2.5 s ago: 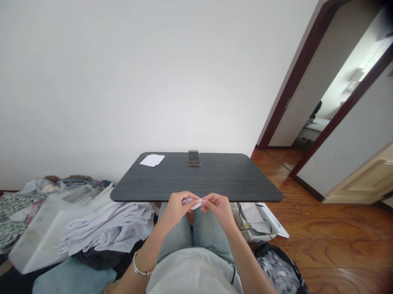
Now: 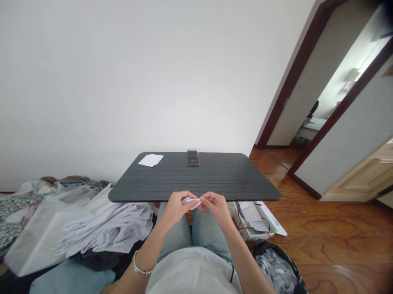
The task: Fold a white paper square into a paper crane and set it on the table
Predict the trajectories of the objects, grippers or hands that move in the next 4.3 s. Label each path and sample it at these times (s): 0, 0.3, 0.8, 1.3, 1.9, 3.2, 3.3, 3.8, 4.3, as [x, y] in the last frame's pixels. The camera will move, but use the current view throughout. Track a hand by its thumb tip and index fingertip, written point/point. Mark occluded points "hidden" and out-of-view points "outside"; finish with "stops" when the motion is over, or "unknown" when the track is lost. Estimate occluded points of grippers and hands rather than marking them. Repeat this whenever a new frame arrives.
left hand: [198, 200]/[197, 203] [199, 201]/[198, 203] [197, 199]/[198, 201] [195, 197]/[197, 194] [195, 196]/[196, 194] [194, 195]/[194, 204] stops

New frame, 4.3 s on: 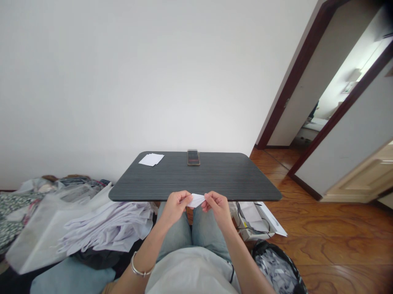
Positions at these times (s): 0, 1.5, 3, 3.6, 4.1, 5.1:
left hand: [194, 196]/[194, 204] [196, 197]/[196, 203] [200, 199]/[194, 206] [202, 202]/[195, 208] [201, 203]/[194, 208] [200, 206]/[193, 210]
right hand: [205, 194]/[204, 203] [200, 198]/[204, 205] [209, 195]/[206, 192] [209, 197]/[209, 198] [208, 201]/[208, 200] [208, 206]/[208, 206]

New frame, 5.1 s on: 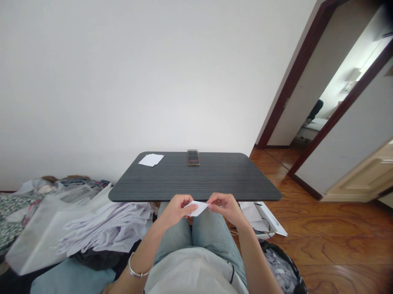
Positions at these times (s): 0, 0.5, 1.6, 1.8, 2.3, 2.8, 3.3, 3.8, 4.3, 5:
left hand: [200, 206]/[192, 211] [197, 201]/[191, 207] [198, 199]/[192, 207] [198, 199]/[192, 207] [198, 199]/[193, 207] [198, 199]/[193, 207] [201, 200]/[196, 206] [200, 202]/[198, 207] [196, 206]/[202, 200] [200, 203]/[200, 199]
right hand: [208, 206]/[208, 206] [213, 195]/[213, 199] [204, 199]/[204, 203] [204, 197]/[204, 203] [205, 194]/[205, 204] [205, 195]/[205, 202] [201, 198]/[204, 205] [203, 197]/[205, 204] [205, 195]/[207, 203] [201, 199]/[202, 202]

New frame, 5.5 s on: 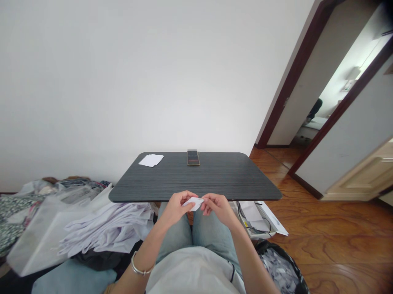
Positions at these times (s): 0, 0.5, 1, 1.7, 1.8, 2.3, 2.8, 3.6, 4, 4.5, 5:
right hand: [203, 198]/[200, 204] [205, 198]/[203, 199] [206, 198]/[206, 201] [205, 196]/[204, 198] [205, 196]/[206, 196] [202, 197]/[200, 202] [201, 198]/[203, 205] [203, 196]/[204, 205] [204, 194]/[205, 204] [204, 195]/[205, 203] [198, 202]/[201, 205]

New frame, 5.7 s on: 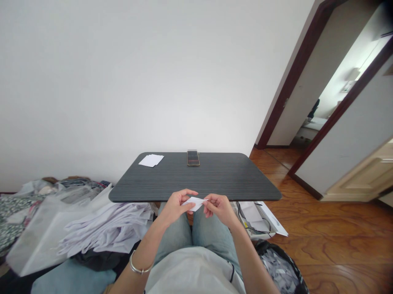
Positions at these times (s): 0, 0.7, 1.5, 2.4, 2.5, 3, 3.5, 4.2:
folded white paper: [196, 203] [195, 204] [195, 205] [197, 200] [198, 199] [198, 199] [198, 197] [198, 195]
left hand: [198, 204]/[198, 195] [199, 204]/[196, 202] [194, 205]/[199, 193] [199, 202]/[198, 195] [198, 199]/[198, 197] [198, 197]/[194, 202] [198, 197]/[195, 201] [197, 197]/[192, 197]
right hand: [203, 202]/[202, 205] [201, 199]/[202, 206] [203, 197]/[205, 204] [205, 194]/[205, 200] [206, 194]/[205, 200] [200, 198]/[201, 202] stops

